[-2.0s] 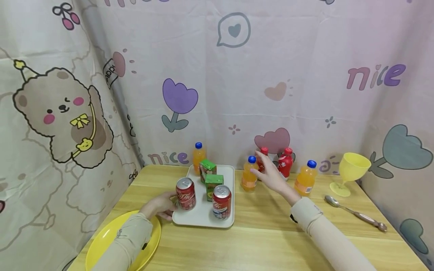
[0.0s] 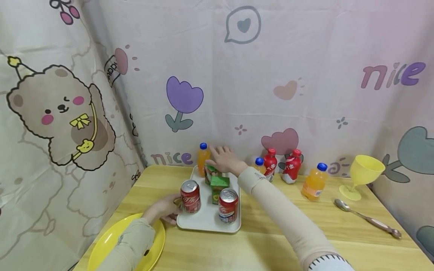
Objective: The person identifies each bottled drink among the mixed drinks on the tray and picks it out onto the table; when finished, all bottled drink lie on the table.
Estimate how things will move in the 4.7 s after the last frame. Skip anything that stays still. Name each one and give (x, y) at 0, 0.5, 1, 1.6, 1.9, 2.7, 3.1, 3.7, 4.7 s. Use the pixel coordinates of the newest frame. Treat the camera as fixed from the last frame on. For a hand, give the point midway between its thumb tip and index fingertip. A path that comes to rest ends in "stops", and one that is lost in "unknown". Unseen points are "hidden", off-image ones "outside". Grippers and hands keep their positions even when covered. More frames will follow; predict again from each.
orange juice bottle with blue cap: (203, 160) (203, 160) (203, 160) (203, 161) (203, 160) (203, 144) (215, 140) (254, 146) (287, 174)
right hand: (203, 154) (200, 152) (200, 152) (199, 153) (198, 153) (198, 135) (212, 130) (252, 132) (285, 162)

